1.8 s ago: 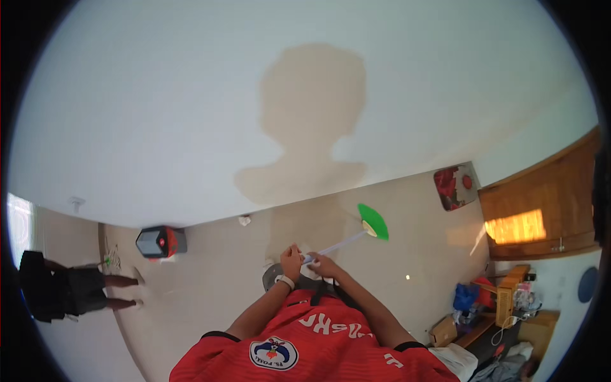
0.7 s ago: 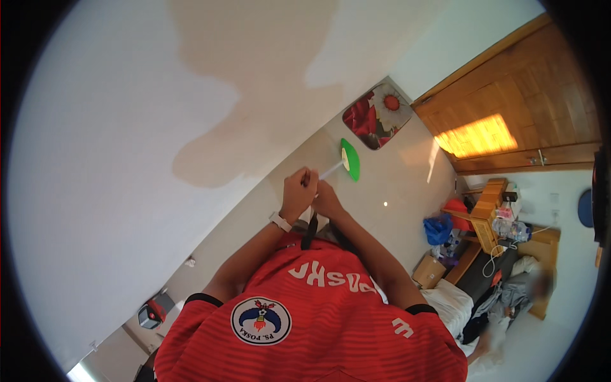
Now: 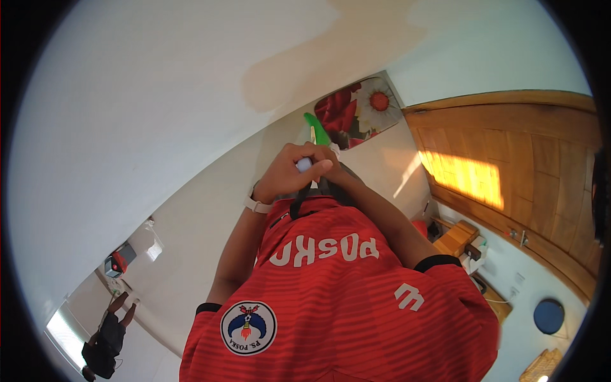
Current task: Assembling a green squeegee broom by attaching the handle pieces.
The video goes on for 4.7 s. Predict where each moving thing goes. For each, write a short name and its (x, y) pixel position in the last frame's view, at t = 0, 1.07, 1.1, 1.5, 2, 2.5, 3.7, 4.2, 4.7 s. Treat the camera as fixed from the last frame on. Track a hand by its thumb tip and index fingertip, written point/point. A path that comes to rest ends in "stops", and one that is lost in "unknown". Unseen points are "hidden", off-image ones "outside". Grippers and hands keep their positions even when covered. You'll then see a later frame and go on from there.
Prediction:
green broom with pale handle: (315, 138) (309, 165) (310, 164) (325, 168) (364, 176) (352, 183) (325, 180) (315, 168) (331, 148)
left hand: (330, 163)/(320, 171) (326, 199)/(310, 214) (325, 198)/(309, 214) (351, 208)/(335, 221) (379, 197)/(367, 220) (370, 211)/(354, 226) (343, 220)/(333, 236) (343, 193)/(336, 197) (357, 186)/(339, 200)
right hand: (303, 160)/(306, 155) (297, 173)/(299, 163) (293, 177)/(294, 166) (309, 183)/(309, 172) (339, 184)/(340, 178) (328, 194)/(330, 185) (310, 186)/(313, 177) (298, 180)/(300, 176) (315, 162)/(317, 153)

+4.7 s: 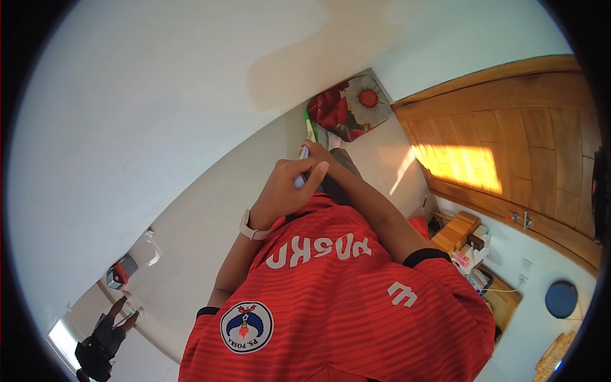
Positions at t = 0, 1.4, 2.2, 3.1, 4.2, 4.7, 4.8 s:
green broom with pale handle: (308, 139) (368, 119) (387, 105) (407, 105) stops
left hand: (325, 165)/(310, 181) (375, 152)/(363, 161) (421, 114)/(411, 122) (462, 140)/(450, 136) (468, 132)/(453, 130) stops
right hand: (298, 157)/(300, 149) (358, 132)/(361, 120) (373, 128)/(374, 121) (396, 123)/(397, 116) (399, 114)/(401, 107) stops

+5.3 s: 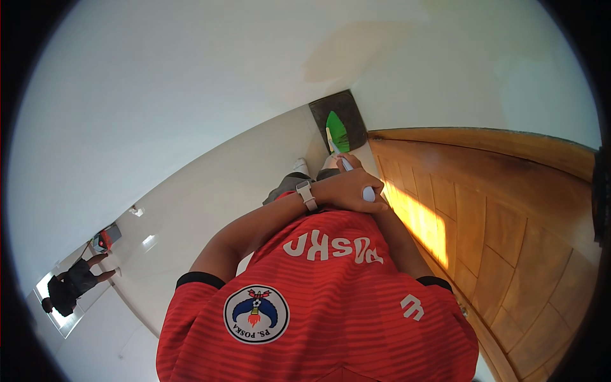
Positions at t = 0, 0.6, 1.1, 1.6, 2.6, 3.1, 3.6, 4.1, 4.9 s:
green broom with pale handle: (337, 151) (365, 134) (364, 122) (378, 117) (378, 134) (387, 145) (373, 105) (380, 138) (366, 111)
left hand: (383, 210)/(367, 201) (433, 186)/(409, 178) (419, 163)/(409, 163) (431, 172)/(421, 171) (433, 168)/(412, 169) (419, 131)/(410, 146) (431, 173)/(415, 173) (432, 142)/(415, 155) (431, 172)/(415, 175)
right hand: (340, 164)/(344, 154) (365, 153)/(367, 140) (360, 130)/(362, 129) (369, 126)/(368, 128) (369, 146)/(372, 140) (369, 154)/(373, 148) (369, 114)/(368, 116) (370, 144)/(372, 143) (359, 120)/(361, 121)

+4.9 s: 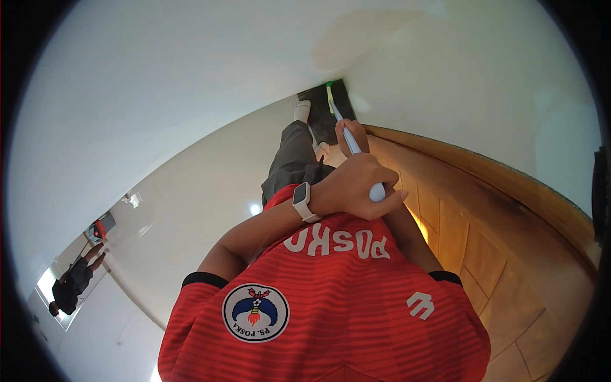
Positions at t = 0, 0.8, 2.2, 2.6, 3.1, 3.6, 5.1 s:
green broom with pale handle: (340, 119) (362, 145) (338, 115) (337, 116) (359, 144) (337, 123) (316, 122)
left hand: (396, 196)/(380, 197) (393, 150)/(372, 156) (399, 172)/(383, 178) (402, 172)/(384, 177) (385, 142)/(369, 157) (397, 192)/(381, 196) (380, 197)/(369, 203)
right hand: (337, 123)/(340, 123) (341, 150)/(342, 147) (337, 118)/(343, 119) (336, 119)/(344, 121) (343, 144)/(346, 140) (337, 122)/(344, 122) (320, 124)/(325, 122)

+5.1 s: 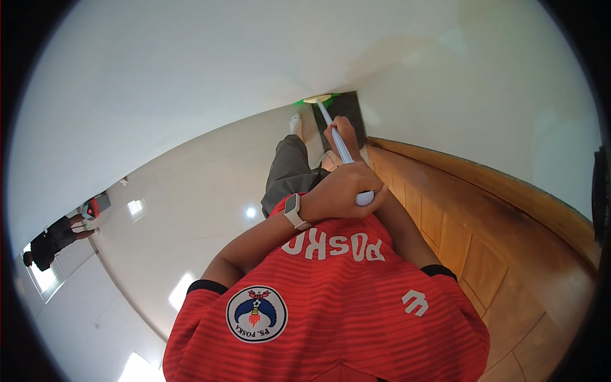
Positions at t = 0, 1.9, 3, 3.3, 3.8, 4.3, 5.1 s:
green broom with pale handle: (329, 122) (374, 167) (367, 168) (378, 179) (362, 149) (363, 157) (348, 152)
left hand: (382, 189)/(371, 193) (419, 210)/(404, 213) (384, 139)/(373, 156) (412, 179)/(395, 190) (403, 185)/(389, 187) (379, 117)/(367, 136) (392, 169)/(377, 176)
right hand: (329, 128)/(334, 127) (367, 165)/(373, 161) (357, 170)/(363, 167) (357, 172)/(364, 170) (358, 146)/(364, 145) (355, 162)/(363, 160) (344, 147)/(350, 143)

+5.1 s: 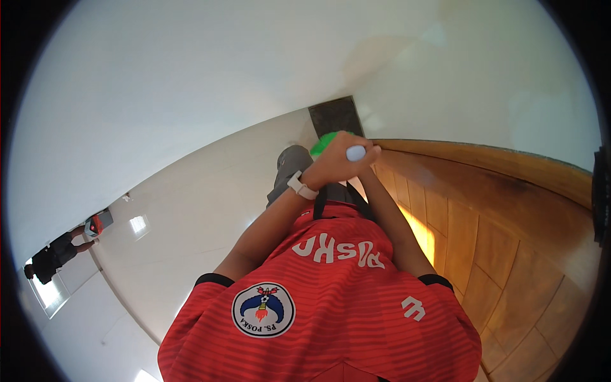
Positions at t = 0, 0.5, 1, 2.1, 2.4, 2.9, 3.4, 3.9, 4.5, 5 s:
green broom with pale handle: (339, 149) (339, 155) (303, 146) (274, 162) (262, 168) (284, 168) (246, 179) (267, 161) (244, 177) (244, 173)
left hand: (379, 154)/(367, 163) (354, 142)/(342, 158) (335, 231)/(322, 229) (295, 209)/(285, 217) (284, 200)/(277, 211) (269, 206)/(265, 219) (267, 215)/(263, 223) (263, 191)/(260, 202) (266, 216)/(263, 222) (231, 227)/(232, 237)
right hand: (336, 148)/(341, 144) (340, 159)/(348, 160) (314, 146)/(320, 147) (281, 168)/(290, 158) (268, 176)/(273, 167) (284, 178)/(293, 172) (261, 184)/(266, 177) (275, 169)/(281, 163) (262, 177)/(266, 172) (261, 189)/(268, 180)

